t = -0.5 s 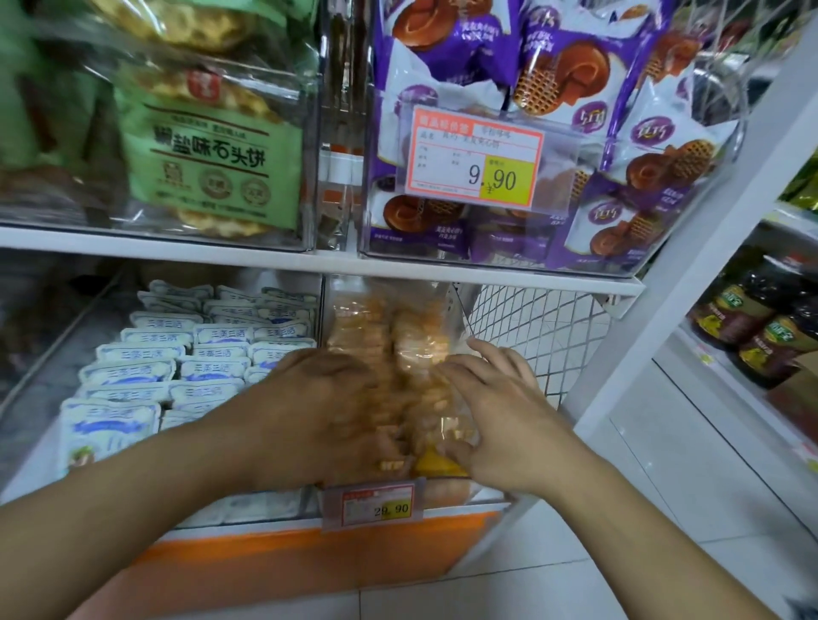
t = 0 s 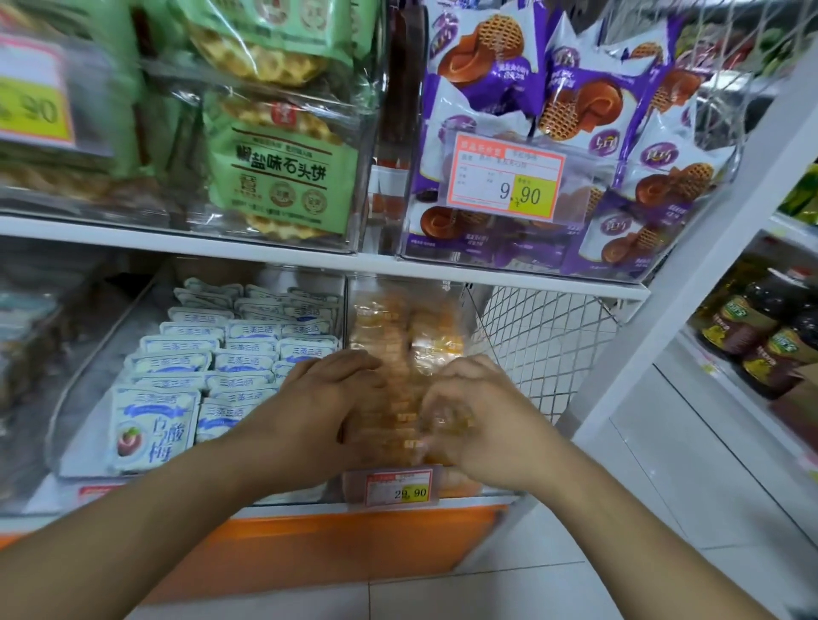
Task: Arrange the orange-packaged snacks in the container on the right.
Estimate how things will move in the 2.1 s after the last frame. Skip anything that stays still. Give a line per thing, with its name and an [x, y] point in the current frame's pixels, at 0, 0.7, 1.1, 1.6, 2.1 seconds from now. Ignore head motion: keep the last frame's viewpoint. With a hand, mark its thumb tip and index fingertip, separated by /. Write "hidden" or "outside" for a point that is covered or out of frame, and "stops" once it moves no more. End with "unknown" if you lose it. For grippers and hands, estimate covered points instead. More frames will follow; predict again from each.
left hand: [386, 449]/[400, 366] [360, 460]/[380, 395] [370, 445]/[390, 392] stops
right hand: [413, 442]/[423, 417] [449, 451]/[442, 386] [443, 451]/[435, 366] [445, 459]/[454, 402] [447, 443]/[451, 366]

